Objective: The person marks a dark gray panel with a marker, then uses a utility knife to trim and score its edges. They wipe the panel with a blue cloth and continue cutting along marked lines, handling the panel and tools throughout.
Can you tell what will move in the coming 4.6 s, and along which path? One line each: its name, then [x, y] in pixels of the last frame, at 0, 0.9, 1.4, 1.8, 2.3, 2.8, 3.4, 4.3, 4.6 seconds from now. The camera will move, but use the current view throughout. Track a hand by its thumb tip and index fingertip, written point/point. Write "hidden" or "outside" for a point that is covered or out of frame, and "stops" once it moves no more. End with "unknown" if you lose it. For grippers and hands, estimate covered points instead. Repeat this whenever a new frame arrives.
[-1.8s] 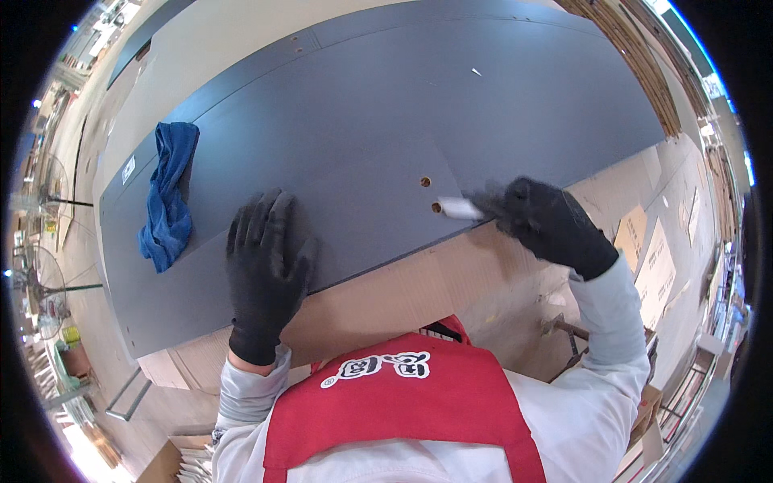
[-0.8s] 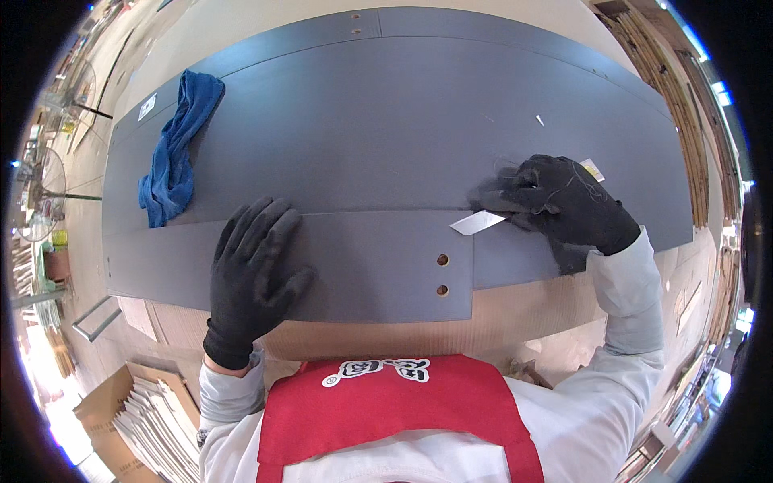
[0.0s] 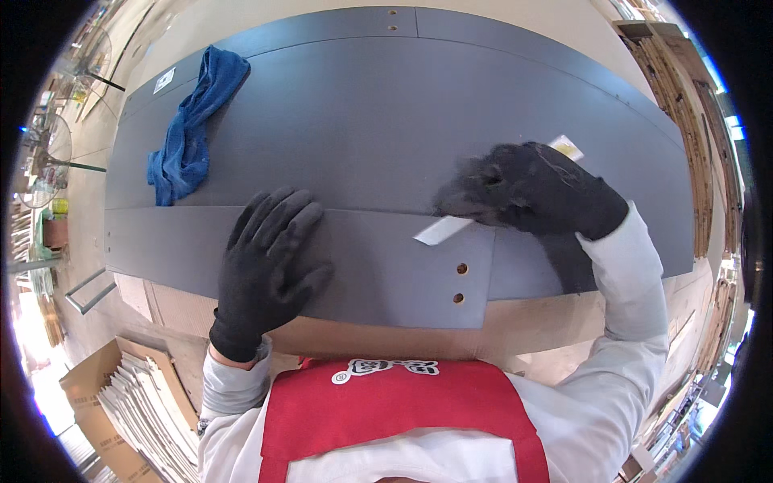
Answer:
utility knife: [457, 223] [310, 204] [222, 187] [222, 197] [190, 197] [130, 193] [132, 114] [162, 229] [115, 236]
narrow dark gray panel: [320, 260] [246, 252] [233, 243] [211, 246] [180, 240] [173, 229] [170, 229] [191, 234] [181, 227]
blue cloth: [191, 130] [191, 130] [191, 130] [191, 130] [191, 130] [191, 130] [160, 141] [156, 210] [119, 240]
left hand: [318, 264]/[316, 209] [333, 306]/[333, 278] [327, 318]/[327, 294] [270, 308]/[265, 287] [218, 296]/[207, 275] [214, 295]/[208, 274] [213, 290]/[208, 269] [222, 276]/[215, 253] [227, 276]/[223, 253]
right hand: [490, 205]/[476, 192] [345, 170]/[326, 167] [253, 167]/[254, 161] [237, 183]/[239, 173] [188, 189]/[199, 176] [137, 184]/[147, 172] [141, 144]/[146, 115] [162, 225]/[150, 226] [124, 235]/[115, 230]

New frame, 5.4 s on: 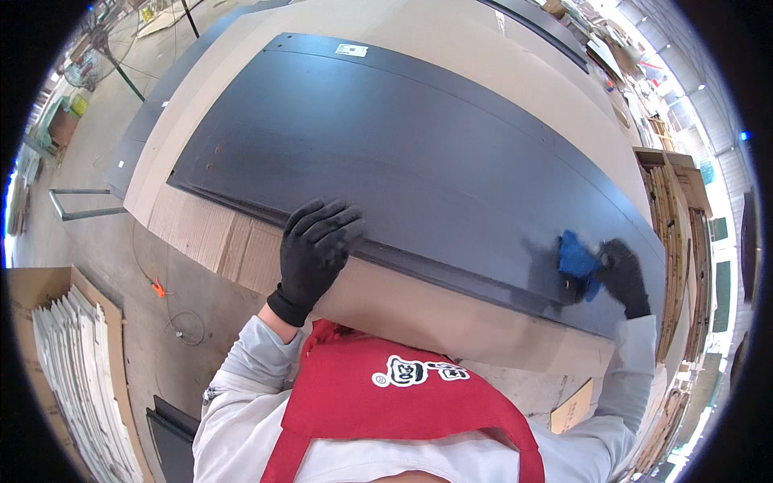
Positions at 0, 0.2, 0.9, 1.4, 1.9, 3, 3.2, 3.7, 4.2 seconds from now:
utility knife: [603, 257] [612, 216] [505, 356] [441, 441] [401, 400] [398, 398] [454, 343] [480, 295] [465, 263]
narrow dark gray panel: [374, 220] [392, 208] [407, 220] [423, 251] [429, 276] [431, 275] [433, 274] [437, 263] [424, 249]
blue cloth: [577, 263] [592, 238] [602, 242] stops
left hand: [352, 237]/[361, 224] [376, 245]/[385, 226] [250, 279]/[255, 270] [321, 326]/[343, 326] [351, 349]/[380, 351] [356, 355]/[382, 359] [357, 355]/[381, 357] [351, 362]/[373, 356] [319, 364]/[333, 346]
right hand: [596, 268]/[597, 252] [606, 231]/[611, 216] [504, 368]/[482, 375] [435, 446]/[432, 456] [401, 429]/[418, 400] [404, 425]/[411, 398] [446, 378]/[459, 351] [475, 331]/[484, 325] [481, 294]/[491, 279]

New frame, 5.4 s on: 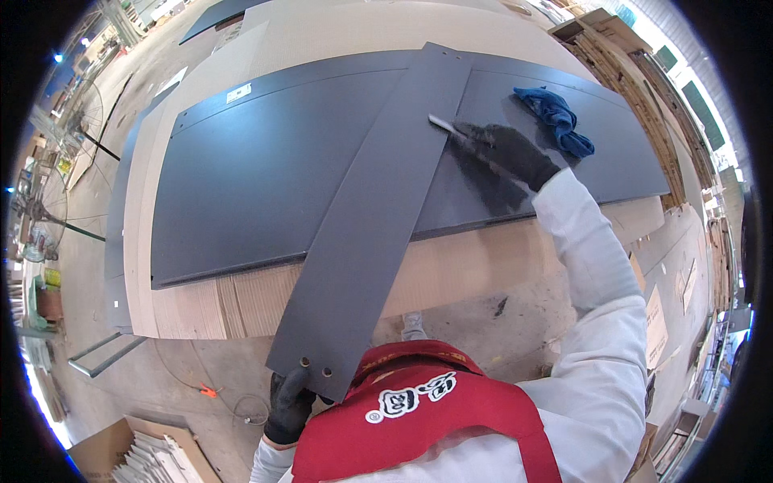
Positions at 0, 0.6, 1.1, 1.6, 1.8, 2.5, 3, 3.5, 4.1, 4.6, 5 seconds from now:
utility knife: [452, 129] [471, 87] [526, 281] [528, 372] [503, 324] [513, 348] [506, 463] outside [463, 459] [582, 333] [632, 287]
narrow dark gray panel: [382, 199] [385, 189] [374, 206] [357, 260] [385, 275] [595, 268] [555, 465] outside outside hidden hidden
left hand: [299, 371]/[301, 345] [292, 375]/[295, 345] [293, 361]/[295, 339] [282, 377]/[272, 355] [304, 388]/[311, 371] [371, 368]/[381, 356] [510, 385]/[520, 372] [514, 387]/[522, 379] [525, 364]/[534, 350] [532, 112]/[500, 94] [561, 127]/[531, 92]
right hand: [472, 137]/[463, 122] [483, 97]/[478, 91] [535, 292]/[518, 292] [508, 372]/[511, 370] [488, 323]/[472, 311] [488, 354]/[497, 335] [513, 448]/[518, 442] outside [489, 457]/[485, 449] [577, 327]/[572, 322] [622, 271]/[619, 263]

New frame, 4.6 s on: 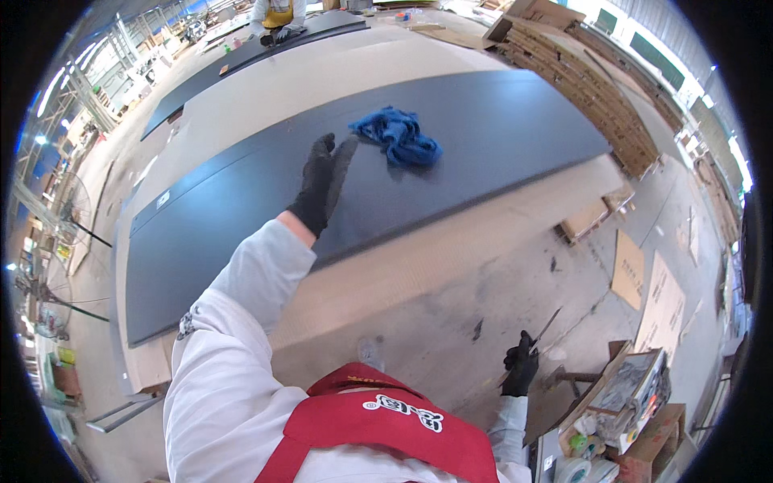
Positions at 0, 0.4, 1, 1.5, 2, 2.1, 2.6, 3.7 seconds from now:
utility knife: [534, 344] [560, 281] [512, 91] [672, 293] [627, 295] [612, 295] [458, 162] [519, 312]
blue cloth: [396, 136] [415, 135] [409, 136] [409, 136] [413, 137] [433, 142] [447, 166] [478, 139]
left hand: [357, 144]/[338, 138] [422, 139]/[388, 117] [358, 127]/[343, 116] [375, 120]/[363, 114] [394, 127]/[396, 131] [403, 125]/[409, 124] [415, 143]/[429, 142] [497, 161]/[494, 130]
right hand: [525, 340]/[521, 335] [539, 268]/[539, 258] [496, 101]/[493, 103] [684, 282]/[676, 281] [601, 343]/[600, 341] [601, 285]/[597, 283] [460, 170]/[469, 159] [513, 310]/[511, 312]

